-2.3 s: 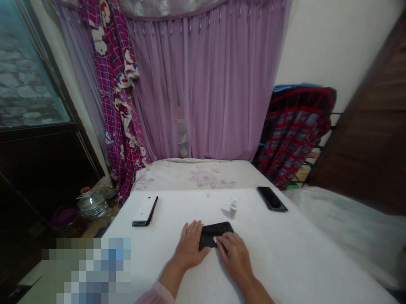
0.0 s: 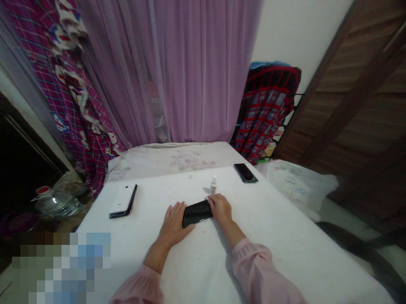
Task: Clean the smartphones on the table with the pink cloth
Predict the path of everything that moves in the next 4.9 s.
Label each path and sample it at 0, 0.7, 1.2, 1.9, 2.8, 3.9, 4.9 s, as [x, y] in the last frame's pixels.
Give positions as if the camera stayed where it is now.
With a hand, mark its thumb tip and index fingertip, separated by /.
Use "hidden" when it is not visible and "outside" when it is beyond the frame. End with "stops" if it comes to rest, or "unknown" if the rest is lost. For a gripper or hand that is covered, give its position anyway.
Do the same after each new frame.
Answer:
pink cloth: [207, 198] [195, 204] [191, 205] [179, 214] [207, 218] [188, 223] [184, 209]
right hand: [208, 198]/[206, 199] [196, 203]/[195, 205] [192, 204]/[192, 206] [180, 214]/[178, 217] [207, 218]/[204, 219] [190, 222]/[186, 222] [185, 208]/[183, 210]

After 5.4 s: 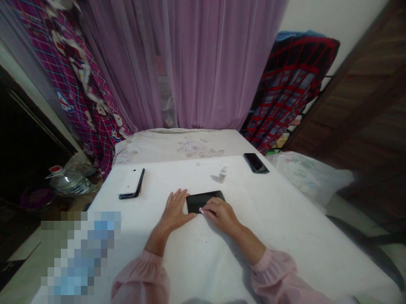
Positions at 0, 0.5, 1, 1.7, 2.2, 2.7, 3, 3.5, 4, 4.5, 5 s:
pink cloth: [202, 210] [204, 208] [207, 195] [213, 190] [223, 201] [211, 203] [210, 205] [200, 207] [215, 199] [220, 195] [206, 200]
right hand: [203, 209]/[200, 211] [205, 207]/[202, 209] [209, 194]/[207, 195] [214, 190]/[212, 191] [224, 202]/[222, 203] [213, 203]/[211, 206] [212, 204]/[210, 206] [202, 207]/[200, 209] [217, 200]/[214, 202] [221, 196]/[218, 197] [207, 199]/[204, 202]

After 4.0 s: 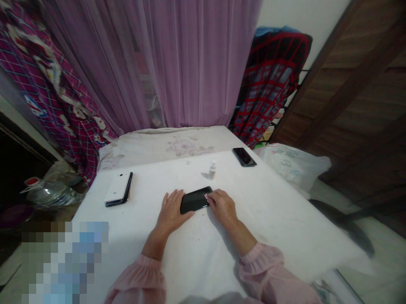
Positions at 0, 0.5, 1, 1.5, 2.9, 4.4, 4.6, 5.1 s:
pink cloth: [207, 197] [211, 192] [198, 198] [194, 197] [211, 206] [205, 208] [200, 201] [190, 183]
left hand: [190, 211]/[186, 194] [190, 212]/[185, 194] [189, 211]/[185, 194] [189, 211]/[185, 193] [205, 210]/[198, 191] [205, 216]/[192, 197] stops
right hand: [208, 197]/[206, 200] [212, 192]/[209, 194] [199, 198]/[196, 200] [196, 197]/[194, 199] [212, 207]/[208, 210] [209, 209]/[203, 210] [202, 201]/[198, 202] [191, 182]/[186, 183]

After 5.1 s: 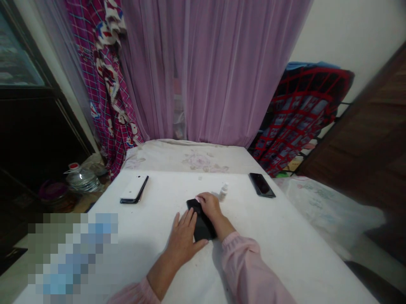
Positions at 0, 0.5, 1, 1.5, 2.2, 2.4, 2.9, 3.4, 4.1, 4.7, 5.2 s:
pink cloth: [199, 198] [212, 213] [202, 199] [208, 220] [190, 195] [203, 209] [220, 215] [218, 214] [211, 206] stops
left hand: [206, 240]/[197, 214] [190, 228]/[187, 209] [192, 226]/[189, 208] [191, 220]/[183, 200] [191, 221]/[185, 200] [188, 220]/[183, 201] [207, 234]/[200, 206] [192, 231]/[188, 207] [199, 226]/[196, 208] [196, 225]/[194, 205] [195, 226]/[195, 206]
right hand: [200, 198]/[195, 198] [215, 214]/[211, 213] [204, 199]/[200, 200] [210, 221]/[205, 220] [192, 194]/[188, 194] [203, 205]/[199, 205] [219, 207]/[217, 204] [219, 210]/[217, 209] [212, 204]/[208, 204] stops

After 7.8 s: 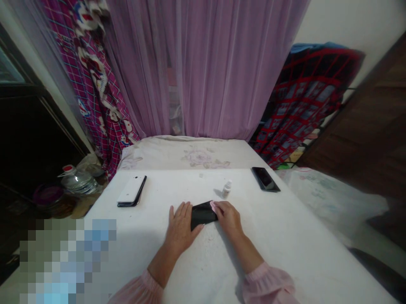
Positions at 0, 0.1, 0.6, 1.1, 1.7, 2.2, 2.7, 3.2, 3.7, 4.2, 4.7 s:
pink cloth: [214, 206] [216, 211] [211, 201] [214, 206] [209, 205] [211, 203] [211, 206] [210, 211] [204, 211] [214, 213] [210, 224]
left hand: [199, 223]/[193, 206] [199, 223]/[193, 206] [199, 223]/[193, 206] [199, 223]/[193, 205] [199, 223]/[193, 205] [199, 223]/[193, 205] [199, 224]/[194, 206] [200, 223]/[194, 206] [200, 224]/[194, 206] [193, 223]/[191, 204] [206, 236]/[194, 206]
right hand: [215, 207]/[211, 204] [218, 211]/[213, 208] [213, 200]/[208, 199] [214, 204]/[210, 205] [209, 203]/[206, 204] [211, 203]/[208, 204] [211, 206]/[208, 207] [211, 211]/[207, 211] [205, 212]/[201, 211] [215, 213]/[211, 214] [211, 223]/[205, 221]

